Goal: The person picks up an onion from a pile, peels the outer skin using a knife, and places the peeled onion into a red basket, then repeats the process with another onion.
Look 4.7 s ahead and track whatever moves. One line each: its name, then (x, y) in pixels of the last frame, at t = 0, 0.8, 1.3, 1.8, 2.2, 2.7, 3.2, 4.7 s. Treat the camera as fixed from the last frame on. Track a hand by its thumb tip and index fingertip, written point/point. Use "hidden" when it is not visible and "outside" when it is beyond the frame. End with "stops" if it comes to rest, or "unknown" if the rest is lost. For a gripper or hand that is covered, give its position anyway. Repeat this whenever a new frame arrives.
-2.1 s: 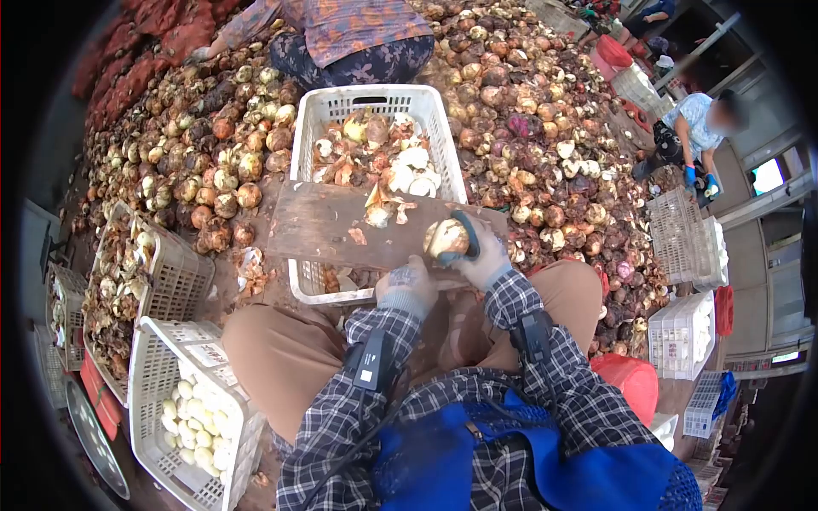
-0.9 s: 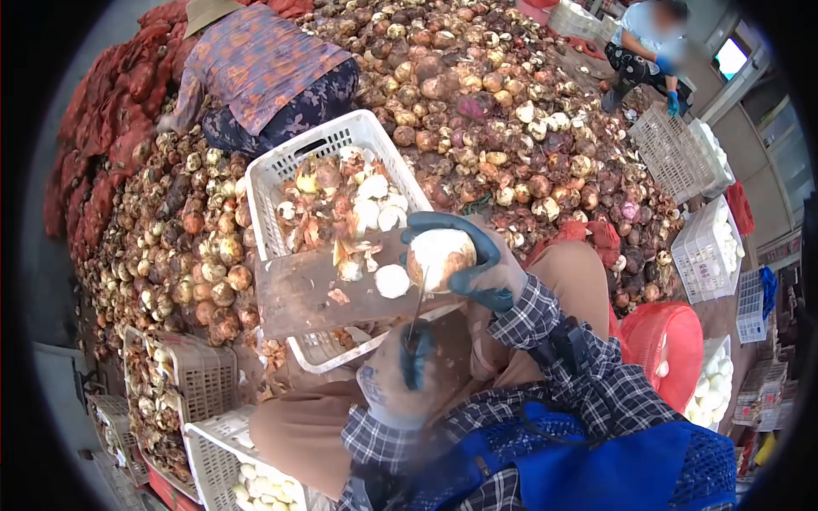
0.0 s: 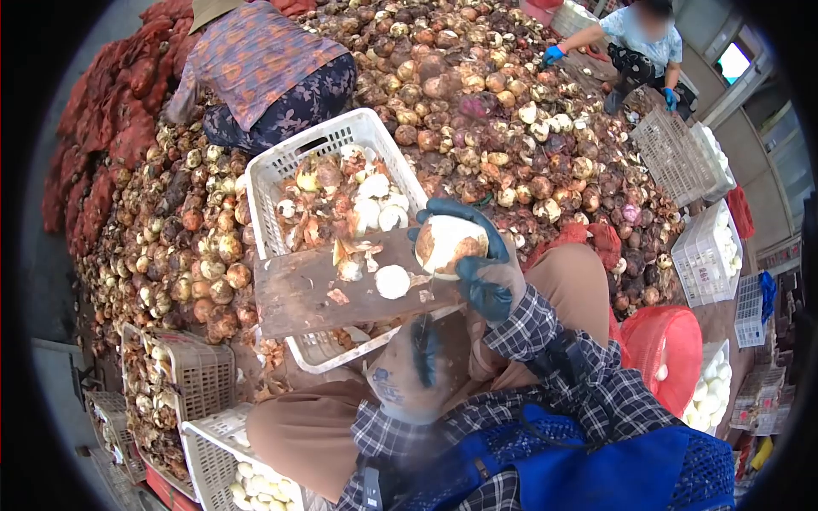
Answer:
brown onion, white inside: (451, 245) (438, 256) (426, 270) (425, 272) (423, 271) (394, 282) (430, 260) (442, 247)
knife with wooden handle: (424, 313) (408, 300) (370, 269) (347, 271) (353, 270) (333, 293) (372, 295) (416, 273)
left hand: (431, 351)/(420, 321) (418, 340)/(404, 305) (413, 303)/(388, 278) (385, 293)/(375, 281) (383, 291)/(364, 265) (351, 297)/(362, 284) (391, 309)/(368, 287) (419, 316)/(394, 277)
right hand: (461, 270)/(442, 210) (457, 270)/(435, 227) (448, 274)/(416, 246) (431, 274)/(414, 245) (446, 267)/(410, 236) (416, 282)/(409, 236) (455, 248)/(419, 231) (469, 231)/(442, 225)

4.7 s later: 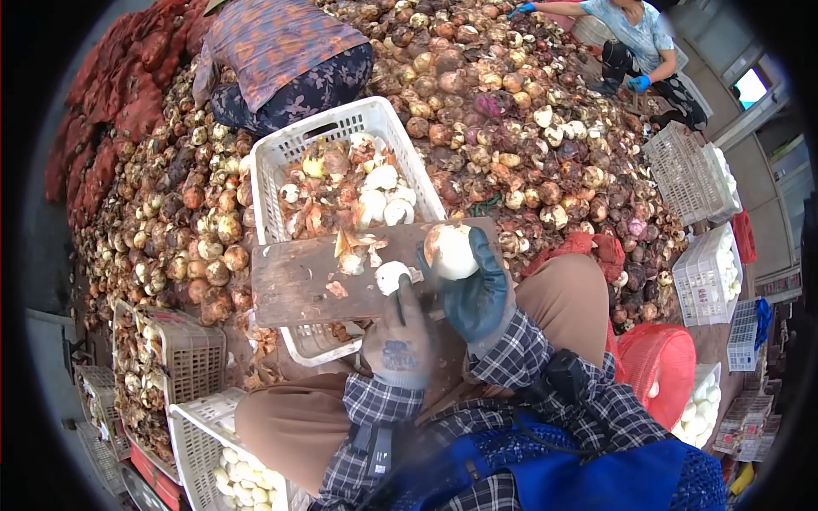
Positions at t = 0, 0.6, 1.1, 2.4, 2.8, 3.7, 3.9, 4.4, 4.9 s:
brown onion, white inside: (451, 250) (449, 251) (441, 259) (356, 304) (393, 279) (425, 279) (426, 278) (432, 280) (442, 282)
knife with wooden handle: (421, 273) (431, 284) (370, 280) (366, 334) (349, 288) (297, 304) (336, 280) (365, 281) (387, 285)
left hand: (420, 318)/(398, 276) (427, 320)/(407, 278) (402, 307)/(377, 276) (301, 312)/(369, 287) (405, 300)/(370, 274) (328, 292)/(331, 270) (344, 299)/(328, 264) (378, 317)/(362, 280) (381, 311)/(362, 279)
right hand: (481, 237)/(453, 227) (477, 235)/(450, 228) (451, 259)/(443, 223) (428, 289)/(413, 255) (406, 324)/(413, 246) (444, 280)/(410, 253) (443, 282)/(411, 248) (448, 288)/(427, 252) (466, 282)/(436, 253)

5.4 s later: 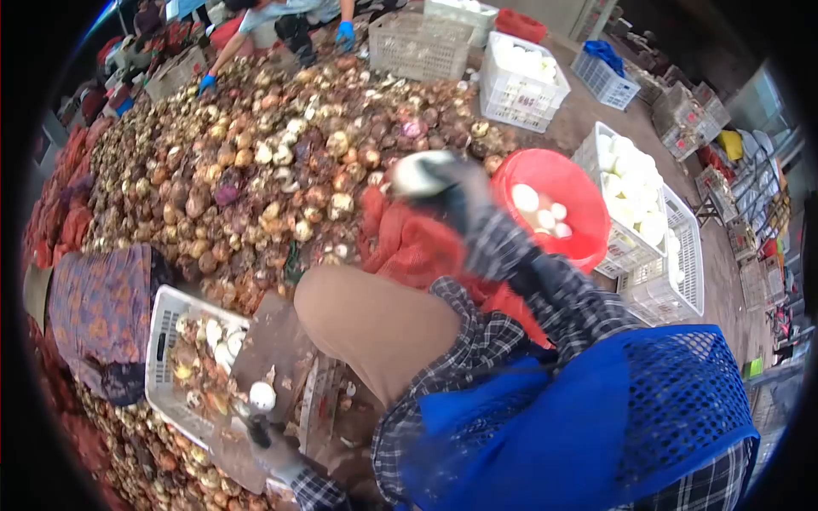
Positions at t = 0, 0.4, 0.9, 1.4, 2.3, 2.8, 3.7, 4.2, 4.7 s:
knife with wooden handle: (248, 419) (251, 428) (239, 422) (240, 423) (226, 403) (240, 395) (285, 395) (256, 412) (294, 390)
large yellow onion, white inside: hidden hidden hidden (339, 276) (250, 369) (265, 375) (273, 366) stops
left hand: (268, 424)/(260, 415) (262, 423)/(267, 422) (256, 417)/(262, 421) (253, 414)/(261, 416) (252, 388)/(227, 389) (256, 392)/(247, 394) (294, 402)/(282, 398) (274, 417)/(257, 415) (311, 400)/(282, 398)
right hand: (428, 156)/(418, 155) (493, 163)/(518, 139) (347, 300)/(339, 282) (338, 271)/(335, 265) (230, 369)/(222, 364) (274, 386)/(243, 367) (290, 377)/(249, 349) (296, 381)/(247, 352) (297, 383)/(247, 345)

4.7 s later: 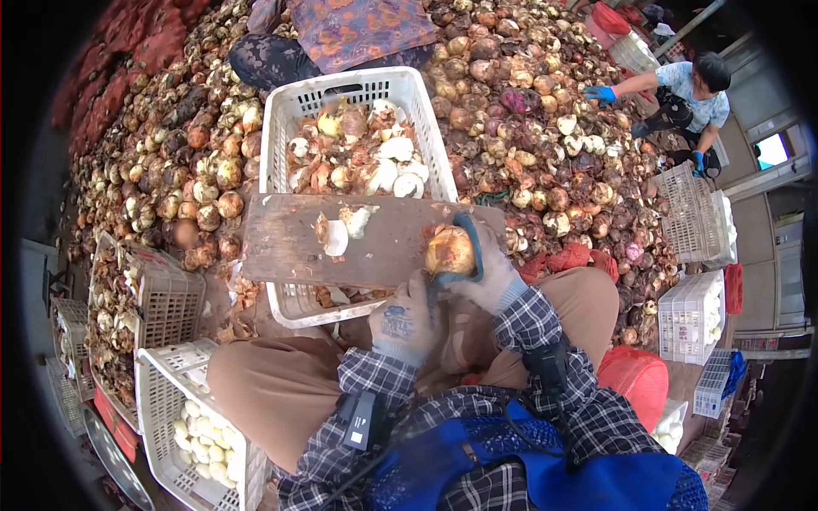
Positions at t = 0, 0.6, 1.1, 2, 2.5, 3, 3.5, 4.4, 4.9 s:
knife with wooden handle: (432, 284) (416, 266) (419, 289) hidden hidden (393, 278) hidden hidden (411, 260)
left hand: (432, 307)/(414, 273) (420, 282)/(406, 267) (425, 322)/(409, 293) (436, 298)/(407, 264) (439, 303)/(410, 281) (400, 296)/(386, 282) (443, 314)/(426, 280) (426, 307)/(413, 292) (418, 299)/(401, 286)
right hand: (447, 286)/(466, 214) (443, 287)/(458, 217) (447, 280)/(462, 216) (434, 285)/(461, 219) (433, 277)/(454, 217) (464, 286)/(464, 225) (462, 285)/(463, 221) (460, 289)/(463, 224) (457, 274)/(473, 226)

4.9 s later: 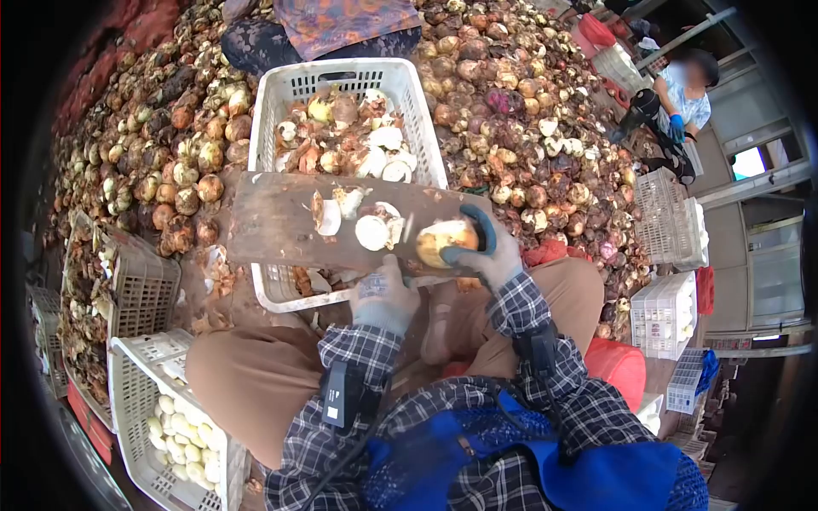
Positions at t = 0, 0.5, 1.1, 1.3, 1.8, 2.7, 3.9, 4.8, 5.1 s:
knife with wooden handle: (404, 243) (397, 236) hidden hidden hidden (412, 243) (345, 179) (424, 264) (405, 288)
large yellow onion, white inside: (447, 241) (452, 225) (440, 225) (438, 225) (437, 224) (452, 219) (465, 234) (477, 228) (491, 213)
left hand: (410, 282)/(392, 270) (409, 256)/(398, 247) (436, 282)/(414, 254) (434, 281)/(413, 255) (427, 270)/(410, 259) (418, 269)/(399, 261) (378, 198)/(368, 200) (413, 307)/(413, 276) (398, 322)/(395, 288)
right hand: (451, 256)/(465, 212) (468, 207)/(465, 194) (456, 202)/(455, 190) (453, 203)/(454, 190) (447, 207)/(451, 190) (439, 247)/(466, 189) (460, 286)/(471, 175) (485, 287)/(479, 170) (529, 239)/(485, 162)

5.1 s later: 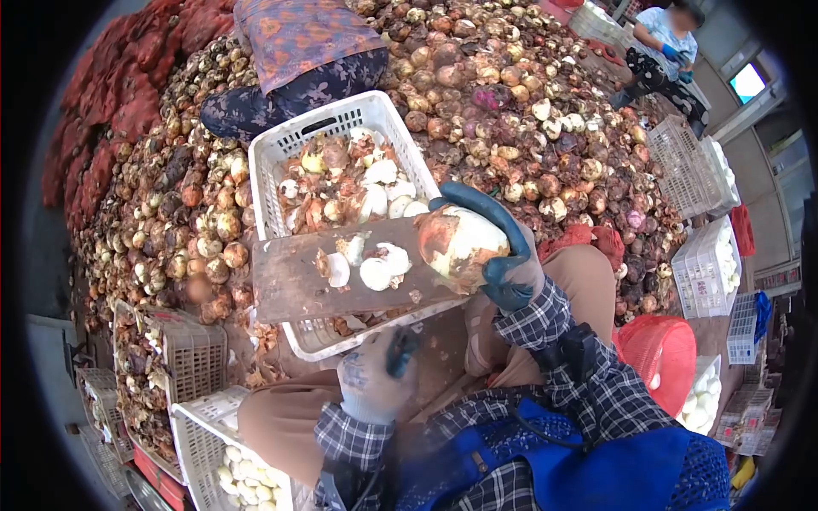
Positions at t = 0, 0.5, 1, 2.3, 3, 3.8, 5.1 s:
knife with wooden handle: (410, 326) (390, 313) (380, 292) (312, 298) (371, 308) (370, 257) (370, 283)
large yellow onion, white inside: (461, 247) (447, 250) (441, 256) (404, 285) (406, 286) (430, 268) (417, 279)
left hand: (410, 358)/(401, 327) (400, 336)/(382, 305) (394, 317)/(389, 305) (363, 301)/(343, 280) (359, 279)/(357, 259) (390, 294)/(379, 259) (400, 298)/(395, 285)
right hand: (495, 272)/(452, 191) (446, 288)/(452, 197) (452, 279)/(439, 213) (406, 319)/(406, 246) (413, 288)/(404, 237) (443, 287)/(420, 229) (407, 304)/(426, 242)

